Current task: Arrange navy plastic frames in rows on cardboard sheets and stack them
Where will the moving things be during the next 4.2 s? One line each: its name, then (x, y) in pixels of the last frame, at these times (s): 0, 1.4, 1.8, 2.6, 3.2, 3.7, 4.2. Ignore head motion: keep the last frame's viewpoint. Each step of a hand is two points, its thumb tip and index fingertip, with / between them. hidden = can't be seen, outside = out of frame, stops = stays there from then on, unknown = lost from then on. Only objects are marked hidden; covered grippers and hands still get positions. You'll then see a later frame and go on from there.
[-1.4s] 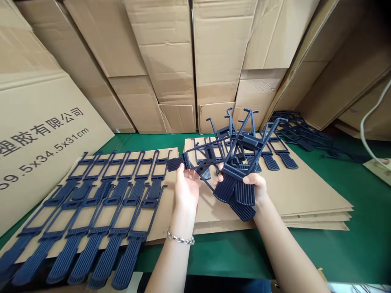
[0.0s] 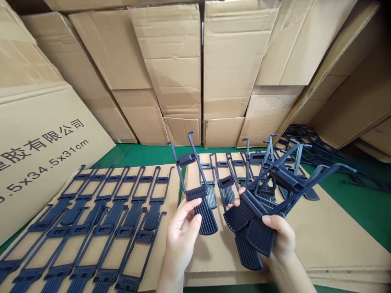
bunch of navy plastic frames: (263, 203) (276, 208) (266, 204) (208, 181) (196, 179) (189, 184) (185, 184)
left hand: (199, 214)/(198, 202) (238, 193)/(234, 189) (232, 193)/(235, 190) unknown
right hand: (261, 217)/(237, 194) (287, 220)/(266, 193) (282, 221)/(253, 193) (218, 218)/(219, 186) (204, 212)/(213, 177) (194, 212)/(199, 173) (192, 209)/(197, 172)

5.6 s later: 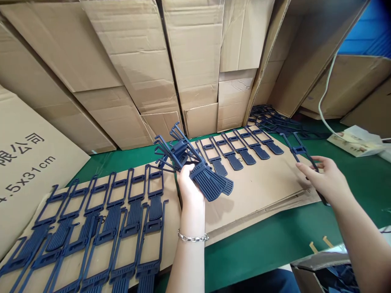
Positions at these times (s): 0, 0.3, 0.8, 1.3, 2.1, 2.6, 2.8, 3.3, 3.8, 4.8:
bunch of navy plastic frames: (192, 164) (195, 163) (194, 164) (195, 164) (192, 156) (197, 156) (194, 156) (190, 156) (200, 165) (201, 168)
navy plastic frame: (309, 167) (301, 166) (297, 163) (294, 161) (302, 168) stops
navy plastic frame: hidden hidden hidden hidden hidden hidden hidden (198, 155) (268, 168) (287, 179)
left hand: (194, 165)/(194, 165) (196, 164)/(197, 164) (194, 165)/(198, 163) (196, 164)/(195, 162) (201, 162)/(199, 159) (206, 159)/(200, 153) (194, 160)/(198, 154) (202, 161)/(195, 160) (199, 162)/(195, 157) (199, 162)/(196, 158)
right hand: (295, 163)/(307, 159) (293, 168)/(309, 164) (291, 164)/(304, 161) (286, 161)/(298, 158) (204, 181)/(204, 162) (211, 177)/(212, 160) (209, 176)/(211, 160) (207, 181)/(204, 160) (262, 175)/(261, 171) (283, 177)/(287, 173)

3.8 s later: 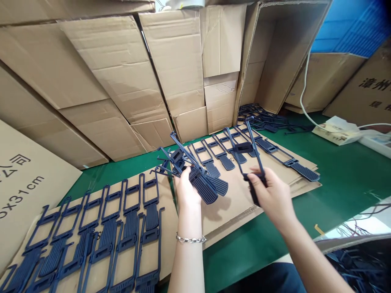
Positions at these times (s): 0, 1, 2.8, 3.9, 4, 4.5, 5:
bunch of navy plastic frames: (192, 169) (193, 172) (188, 173) (183, 175) (186, 170) (186, 168) (183, 166)
navy plastic frame: (252, 167) (276, 174) (271, 173) stops
right hand: (250, 174)/(250, 169) (273, 173)/(277, 168) unknown

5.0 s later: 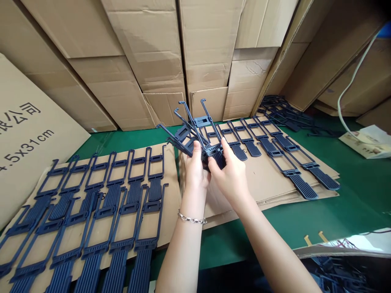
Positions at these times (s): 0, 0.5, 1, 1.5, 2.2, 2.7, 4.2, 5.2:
bunch of navy plastic frames: (194, 145) (200, 155) (202, 153) (203, 154) (204, 156) (206, 156) (192, 156) (193, 156)
navy plastic frame: (211, 142) (268, 164) (277, 180) (273, 180) (268, 175) (274, 172) stops
right hand: (212, 159)/(220, 138) (264, 175)/(273, 160) (279, 190)/(282, 181) (275, 188)/(278, 181) (270, 183)/(271, 173) (254, 176)/(258, 160) (271, 188)/(262, 178) (266, 193)/(260, 184)

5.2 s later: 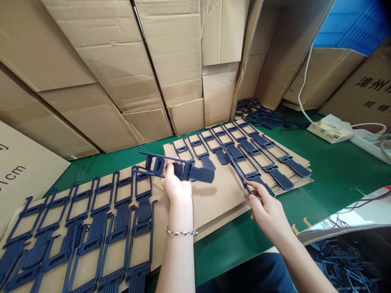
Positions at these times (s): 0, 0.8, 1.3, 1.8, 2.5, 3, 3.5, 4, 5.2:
bunch of navy plastic frames: (178, 169) (181, 168) (183, 168) (198, 166) (197, 157) (162, 160) (165, 161) (167, 163) (172, 161)
navy plastic frame: hidden hidden hidden hidden (216, 181) (229, 197) (224, 195) (221, 196) (220, 191)
left hand: (172, 163)/(167, 161) (174, 162)/(170, 160) (175, 162)/(172, 159) (196, 158)/(196, 150) (193, 166)/(204, 147) (176, 160)/(170, 151) (179, 160)/(175, 153) (180, 161)/(177, 161) (184, 161)/(181, 161)
right hand: (251, 194)/(245, 185) (246, 202)/(247, 189) (241, 196)/(244, 184) (245, 196)/(248, 185) (226, 201)/(222, 202) (247, 215)/(239, 211) (241, 210)/(238, 221) (238, 215)/(234, 221) (236, 218)/(236, 222)

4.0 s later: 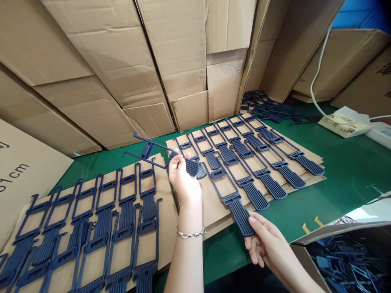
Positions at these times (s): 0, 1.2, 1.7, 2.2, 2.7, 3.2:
bunch of navy plastic frames: (170, 160) (175, 158) (187, 164) (188, 209) (189, 258) (202, 227)
navy plastic frame: (230, 196) (227, 191) (226, 191) (224, 183) (229, 197) (229, 197)
left hand: (184, 158)/(181, 158) (188, 158)/(185, 159) (194, 167)/(192, 163) unknown
right hand: (246, 214)/(241, 219) (244, 217)/(243, 221) (239, 225)/(240, 221) (214, 206)/(204, 191) (194, 179)/(192, 167) (256, 171)/(243, 162)

